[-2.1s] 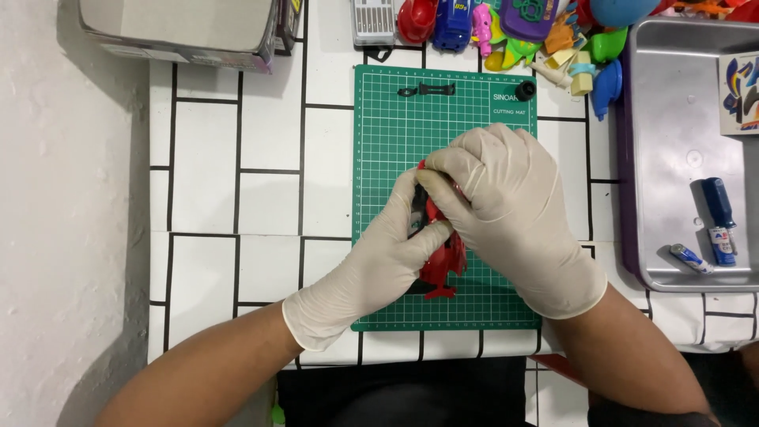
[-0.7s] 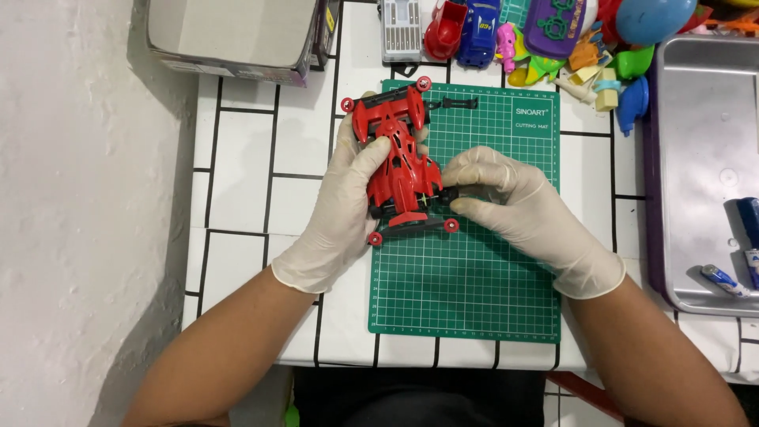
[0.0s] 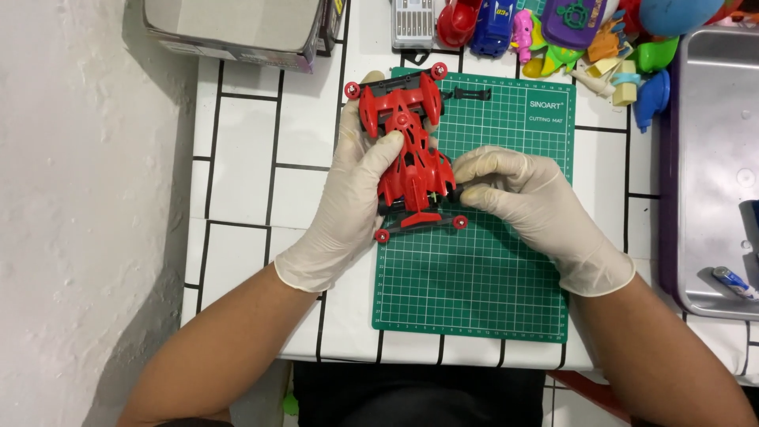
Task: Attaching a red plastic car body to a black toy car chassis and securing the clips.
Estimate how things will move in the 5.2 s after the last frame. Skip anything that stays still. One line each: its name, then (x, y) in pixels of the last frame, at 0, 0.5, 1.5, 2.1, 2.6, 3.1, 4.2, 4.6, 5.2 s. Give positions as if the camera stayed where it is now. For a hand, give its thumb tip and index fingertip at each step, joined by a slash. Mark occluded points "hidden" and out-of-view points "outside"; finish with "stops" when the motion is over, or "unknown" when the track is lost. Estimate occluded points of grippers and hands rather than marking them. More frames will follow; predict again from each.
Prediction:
red plastic car body: (408, 154) (403, 156) (406, 153) (415, 167) (413, 174) (411, 183) (505, 171) (536, 145) (536, 145)
black toy car chassis: (409, 159) (409, 160) (410, 159) (417, 170) (423, 179) (419, 175) (418, 173) (423, 173) (433, 181)
black toy wheel: (458, 192) (455, 192) (453, 188) (455, 204) (457, 218) hidden (451, 212) (455, 213) (464, 220)
long black plastic clip: (473, 94) (473, 94) (473, 94) (473, 94) (473, 94) (473, 94) (473, 94) (478, 100) (455, 171)
left hand: (398, 134)/(379, 78) (397, 136)/(371, 76) (398, 133)/(377, 80) (389, 138)/(410, 116) (389, 120)/(418, 110) (376, 118)/(421, 122) (381, 122)/(431, 134) (386, 130)/(427, 124) (394, 138)/(432, 136)
right hand: (461, 198)/(455, 181) (458, 200)/(462, 185) (454, 204)/(457, 172) (454, 192)/(451, 183) (460, 195)/(452, 194) (466, 204)/(454, 208) (509, 123)/(490, 110) (500, 102)/(487, 99) (472, 163)/(465, 155)

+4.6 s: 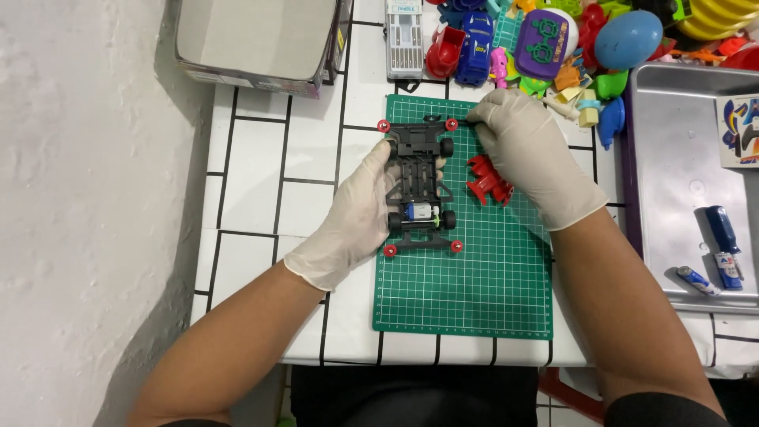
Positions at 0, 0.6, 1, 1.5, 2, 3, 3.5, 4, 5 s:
black toy car chassis: (419, 185) (427, 192) (429, 192) (430, 191) (433, 191) (421, 195) stops
long black plastic clip: (465, 122) (447, 179) (433, 180) (435, 177) (440, 179) (443, 186) (440, 184) (427, 185) (427, 186)
left hand: (385, 147)/(421, 142) (393, 153)/(425, 153) (413, 169)/(428, 155) (422, 178)/(426, 144) (430, 180)/(430, 144) (437, 189)/(418, 126) (433, 187)/(419, 128) (407, 169)/(426, 136) (406, 167)/(427, 138)
right hand: (483, 125)/(473, 122) (462, 174)/(455, 167) (450, 177)/(441, 165) (450, 187)/(445, 166) (454, 189)/(448, 173) (449, 197)/(440, 176) (444, 197)/(440, 180) (443, 194)/(441, 174) (438, 192)/(434, 174)

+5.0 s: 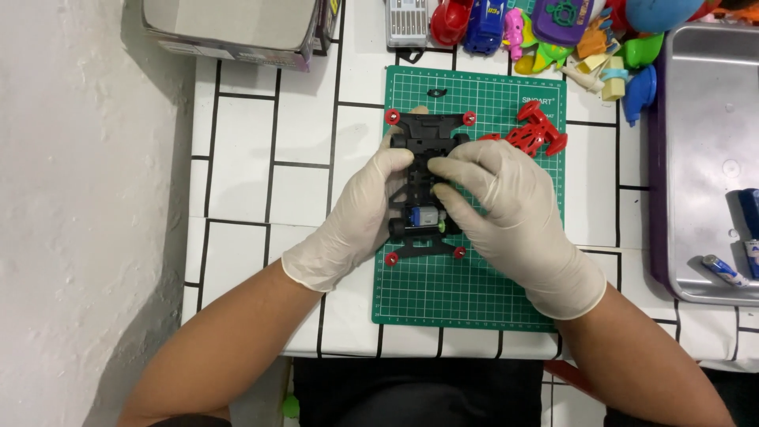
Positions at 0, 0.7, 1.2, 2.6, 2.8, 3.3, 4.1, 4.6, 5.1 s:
red plastic car body: (525, 138) (509, 150) (515, 145) (420, 190) (418, 191) (417, 188) (418, 188) (421, 180) (418, 176)
left hand: (405, 152)/(430, 118) (415, 167)/(413, 107) (415, 169)/(416, 106) (386, 136)/(441, 135) (386, 135)/(440, 135) (394, 132)/(432, 143) (392, 134)/(438, 136) (428, 157)/(448, 136) (419, 154)/(437, 142)
right hand: (441, 180)/(437, 160) (473, 189)/(518, 111) (487, 187)/(513, 114) (425, 262)/(412, 215) (425, 261)/(410, 216) (420, 260)/(411, 211) (425, 255)/(412, 206) (431, 257)/(424, 195) (444, 242)/(427, 179)

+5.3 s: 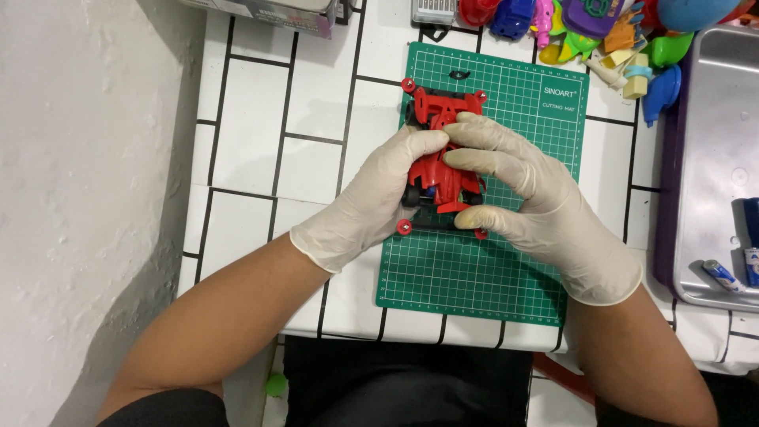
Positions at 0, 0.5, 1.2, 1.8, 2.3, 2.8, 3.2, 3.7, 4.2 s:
red plastic car body: (445, 154) (447, 151) (417, 114) (417, 108) (456, 101) (458, 112) (454, 118) (452, 122) (451, 125)
black toy car chassis: (441, 160) (441, 159) (416, 127) (416, 121) (456, 117) (457, 128) (453, 132) (449, 137) (449, 137)
black toy wheel: (473, 197) (473, 196) (453, 163) (455, 158) (496, 140) (495, 149) stops
small black locking clip: (459, 75) (459, 75) (459, 75) (478, 112) (481, 182) (474, 178) stops
left hand: (440, 132)/(459, 124) (453, 148)/(459, 127) (423, 116)/(440, 91) (428, 105)/(426, 77) (472, 89)/(479, 77) (474, 99)/(469, 97) (469, 101)/(463, 104) (464, 106)/(463, 103) (457, 108)/(452, 111)
right hand: (462, 223)/(450, 159) (460, 222)/(454, 165) (491, 89)/(481, 68) (494, 120)/(494, 115) (483, 174)/(487, 177) (474, 183)/(477, 188) (471, 185)/(471, 189) (479, 176)/(480, 182) (481, 171)/(486, 174)

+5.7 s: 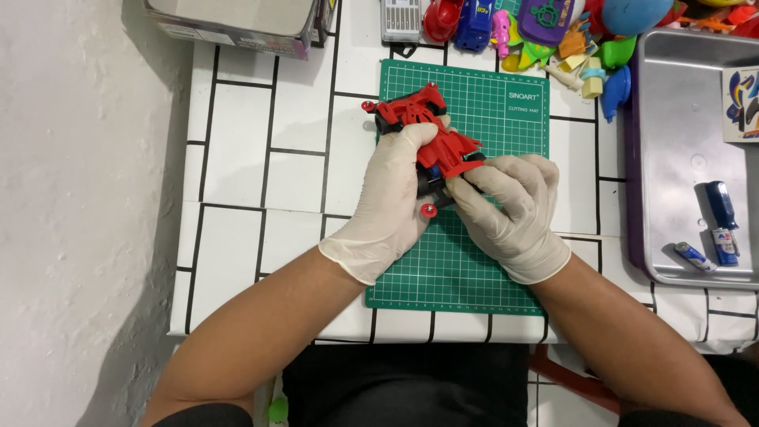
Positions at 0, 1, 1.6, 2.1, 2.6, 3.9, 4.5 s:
red plastic car body: (434, 134) (439, 124) (476, 148) (490, 155) (485, 161) (476, 163) (476, 163)
black toy car chassis: (432, 147) (439, 138) (474, 162) (490, 165) (486, 173) (475, 174) (475, 174)
black toy wheel: (476, 158) (475, 161) hidden hidden hidden hidden (491, 197)
open gray cardboard box: (230, 12) (230, 12) (230, 12) (230, 12) (230, 12) (280, 53) (315, 173)
left hand: (440, 119)/(432, 122) (446, 105)/(436, 107) (478, 132)/(463, 116) (475, 177)/(463, 136) (462, 176)/(440, 135) (256, 164)/(197, 93) (274, 283)/(264, 246)
right hand: (466, 180)/(454, 184) (491, 198)/(509, 168) (474, 164)/(472, 142) (488, 165)/(488, 152) (480, 180)/(493, 155) (355, 165)/(364, 121) (382, 258)/(383, 226)

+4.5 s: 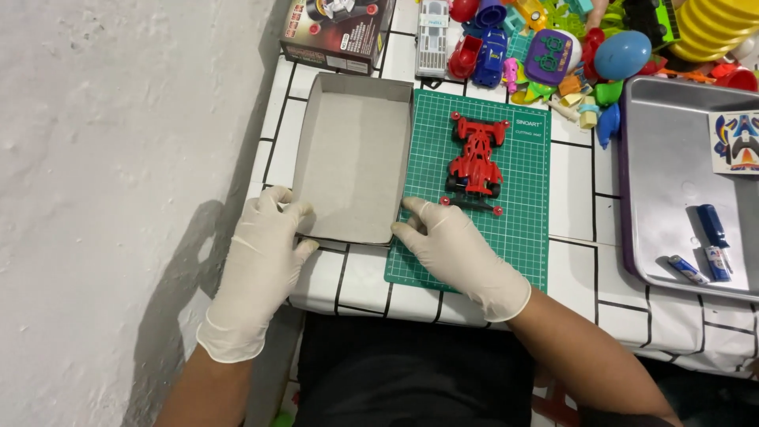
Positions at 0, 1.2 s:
left hand: (311, 249)/(308, 216) (447, 202)/(441, 150)
right hand: (401, 233)/(404, 212) (473, 211)/(498, 161)

